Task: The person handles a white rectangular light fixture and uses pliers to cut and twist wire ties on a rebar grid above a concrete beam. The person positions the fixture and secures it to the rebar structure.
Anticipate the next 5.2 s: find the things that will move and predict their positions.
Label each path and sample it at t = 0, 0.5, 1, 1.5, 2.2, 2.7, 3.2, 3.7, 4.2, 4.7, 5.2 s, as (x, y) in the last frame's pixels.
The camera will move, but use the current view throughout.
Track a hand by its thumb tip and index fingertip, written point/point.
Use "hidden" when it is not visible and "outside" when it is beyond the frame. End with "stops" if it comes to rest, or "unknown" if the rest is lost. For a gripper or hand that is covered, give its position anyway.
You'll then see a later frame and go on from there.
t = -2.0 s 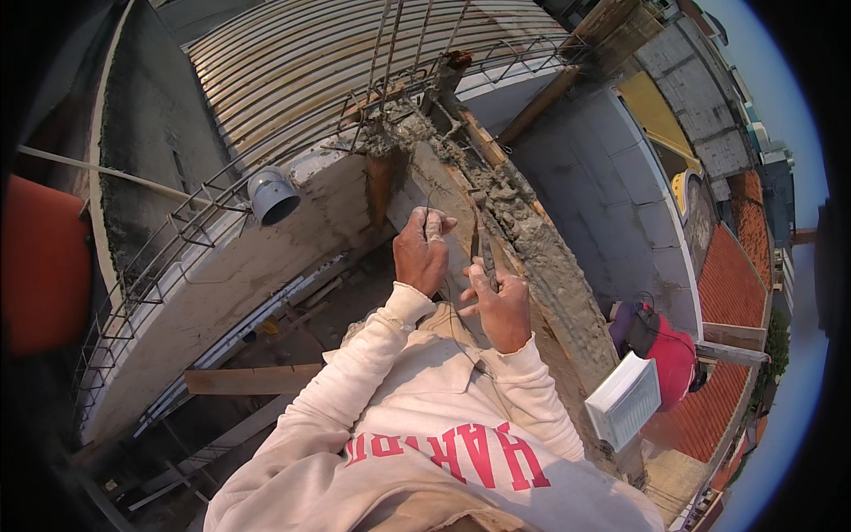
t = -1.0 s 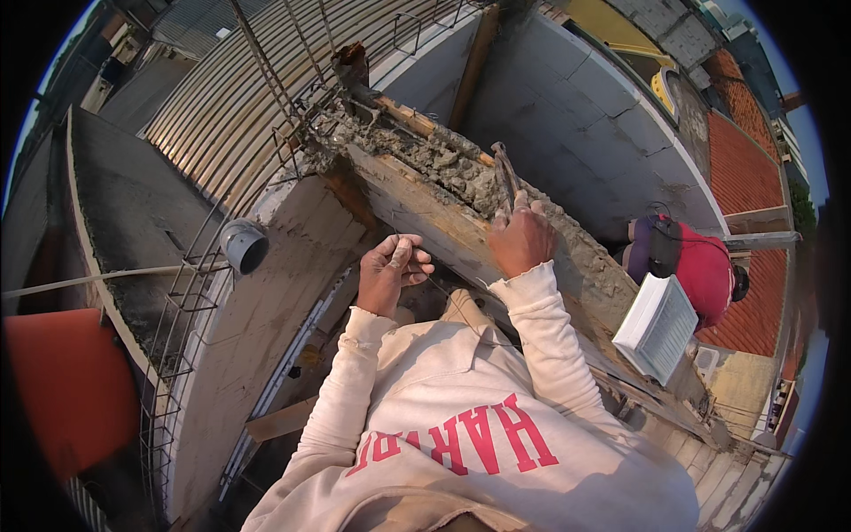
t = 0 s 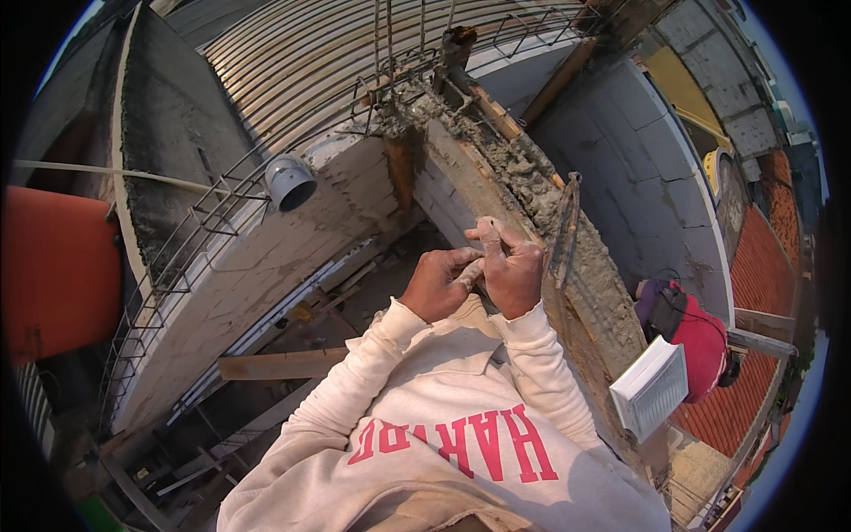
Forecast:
thin metal tie wire: (481, 255) (460, 244) (447, 244) (404, 266) (402, 265) (430, 273) (460, 237) (427, 296) (421, 284) (417, 234) (403, 82)
left hand: (482, 269)/(486, 265) (453, 245)/(458, 247) (435, 231)/(436, 230) (389, 270)/(383, 263) (393, 267)/(392, 264) (408, 282)/(409, 276) (431, 233)/(446, 236) (403, 303)/(409, 295) (400, 298)/(409, 288) (383, 244)/(387, 232) (357, 119)/(359, 110)
right hand: (484, 227)/(481, 226) (464, 266)/(469, 236) (458, 255)/(455, 248) (417, 269)/(416, 273) (414, 271)/(415, 274) (449, 278)/(448, 277) (483, 246)/(476, 242) (455, 290)/(450, 287) (438, 279)/(432, 273) (460, 247)/(452, 236) (468, 60)/(467, 50)

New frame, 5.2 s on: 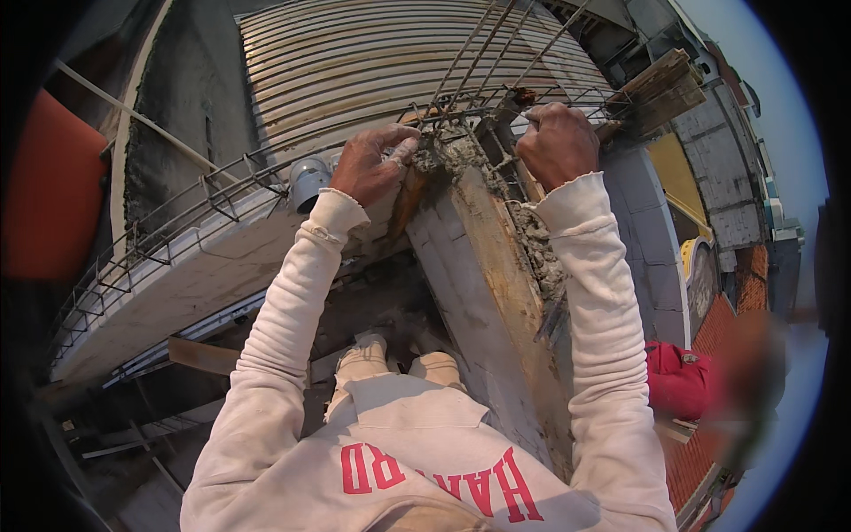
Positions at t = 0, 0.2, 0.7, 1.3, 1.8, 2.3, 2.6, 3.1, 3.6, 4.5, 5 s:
thin metal tie wire: (468, 126) (453, 113) (456, 106) (454, 101) (458, 94) (452, 89) (457, 79) (458, 78) (457, 86) (461, 94) (463, 100)
left hand: (412, 146)/(413, 137) (411, 112)/(413, 107) (434, 92)/(429, 103) (440, 87)/(442, 88) (453, 85)/(447, 82) (442, 92)/(452, 87) (450, 89)/(452, 74) (453, 88)/(452, 77) (454, 87)/(458, 88) (452, 89)/(452, 85) (452, 88)/(451, 86)
right hand: (535, 126)/(534, 116) (500, 105)/(505, 101) (482, 116)/(478, 110) (471, 111)/(472, 107) (469, 101)/(480, 99) (453, 81)/(455, 87) (462, 76)/(466, 73) (466, 82)/(472, 76) (462, 84)/(470, 81) (469, 90)/(478, 85) (473, 100)/(469, 95)

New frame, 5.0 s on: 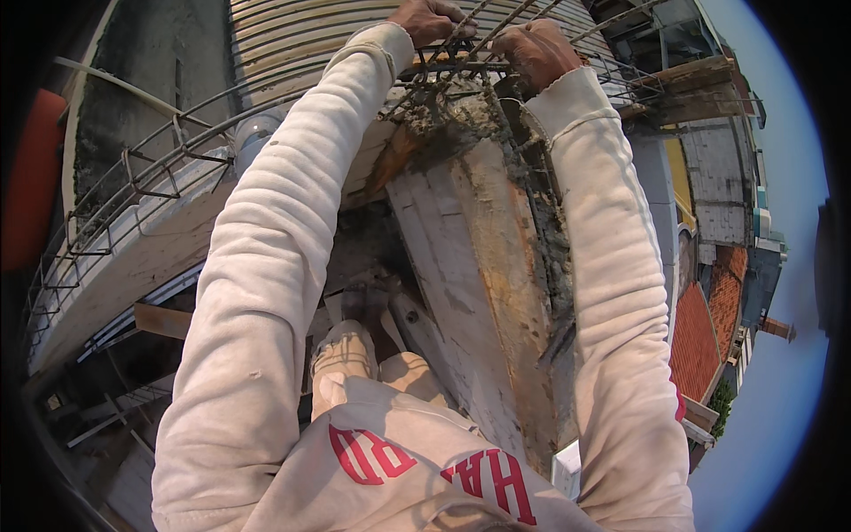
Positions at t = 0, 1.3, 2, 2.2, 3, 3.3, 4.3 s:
cement-crusted metal pliers: (558, 340) (541, 376) (576, 310) (571, 314) (618, 279) (609, 128) (493, 52)
left hand: (467, 32)/(465, 30) (571, 211)/(558, 189) (482, 229)/(489, 211) (485, 236)/(490, 216) (529, 263)/(536, 222) (533, 276)/(546, 242) (532, 291)/(548, 251)
right hand: (499, 51)/(494, 43) (556, 319)/(551, 292) (580, 295)/(595, 296) (578, 290)/(593, 291) (601, 294)/(593, 291) (618, 161)/(610, 135) (541, 93)/(542, 91)

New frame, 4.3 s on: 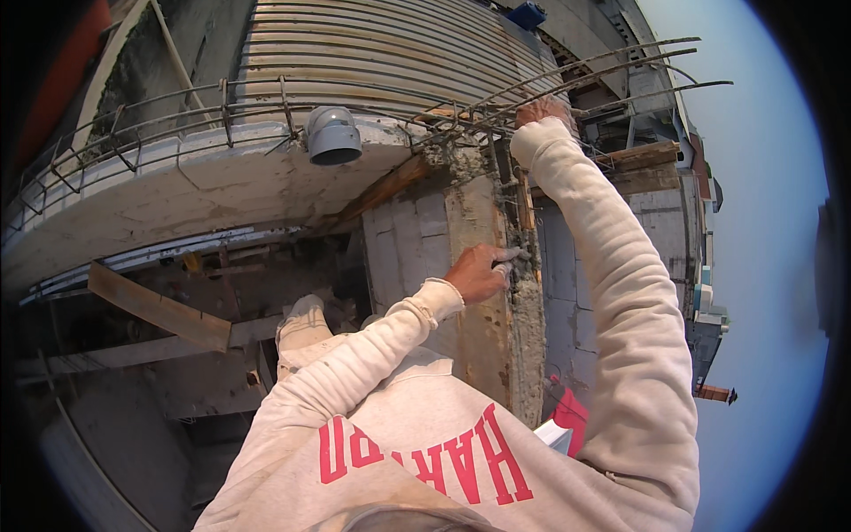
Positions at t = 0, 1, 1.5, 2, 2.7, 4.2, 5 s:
cement-crusted metal pliers: (508, 121) (513, 116) (514, 128) (514, 135) hidden (526, 139) (515, 143)
left hand: (504, 278)/(515, 255) (493, 197)/(486, 185) (223, 71)/(211, 60) (216, 57)/(206, 80) (189, 237)/(164, 237) (258, 56)/(243, 66) (257, 78)/(244, 76)
right hand: (528, 151)/(527, 151) (537, 147)/(541, 138) (544, 127)/(550, 117) (520, 159)/(535, 168) (552, 135)/(557, 117) (540, 160)/(549, 158) (520, 168)/(528, 174)

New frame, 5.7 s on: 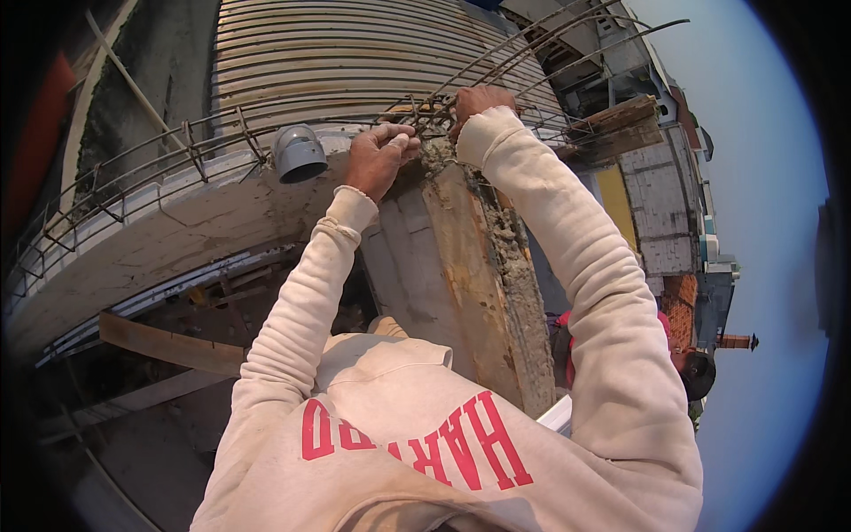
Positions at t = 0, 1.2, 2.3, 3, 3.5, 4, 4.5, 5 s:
cement-crusted metal pliers: (447, 112) (473, 108) hidden (484, 105) (483, 118) (479, 113) (487, 113) (487, 117)
left hand: (397, 130)/(403, 125) (296, 116)/(299, 108) (198, 99)/(192, 116) (195, 112)/(187, 118) (198, 114)/(188, 118) (193, 116)/(181, 116) (196, 112)/(185, 116) (199, 104)/(186, 112)
right hand: (460, 131)/(471, 117) (501, 119)/(508, 113) (514, 108)/(516, 99) (506, 103)/(509, 92) (495, 148)/(503, 144) (505, 121)/(501, 115) (510, 118)/(511, 97) (498, 140)/(500, 141)

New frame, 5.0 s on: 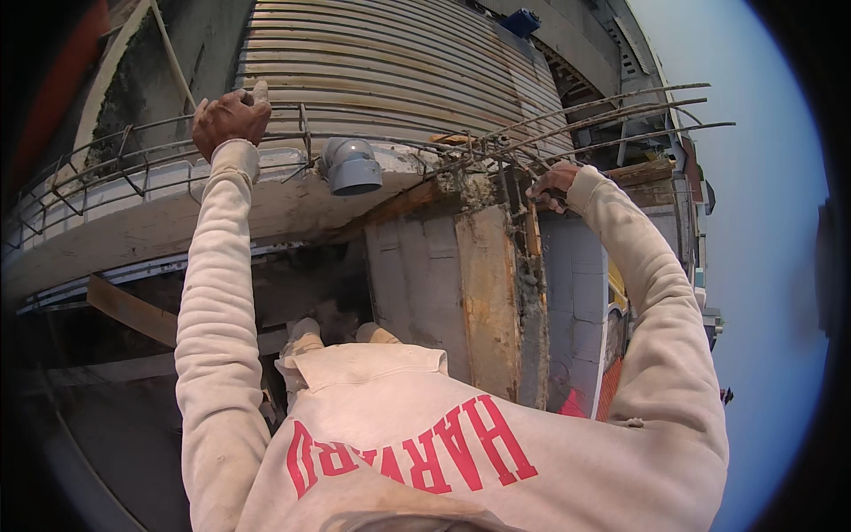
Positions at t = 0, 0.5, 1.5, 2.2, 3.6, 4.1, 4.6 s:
cement-crusted metal pliers: (531, 165) (515, 151) (531, 172) (525, 160) (467, 284) (493, 298) (521, 309)
left hand: (257, 89)/(237, 93) (250, 100)/(233, 94) (255, 99)/(241, 100) (256, 94)/(241, 101) (460, 272)/(460, 253) (486, 270)/(476, 280) (443, 222)/(430, 237)
right hand: (536, 189)/(537, 190) (544, 159)/(549, 161) (524, 191)/(529, 191) (531, 183)/(535, 186) (480, 313)/(456, 329) (498, 325)/(475, 304) (517, 321)/(505, 314)

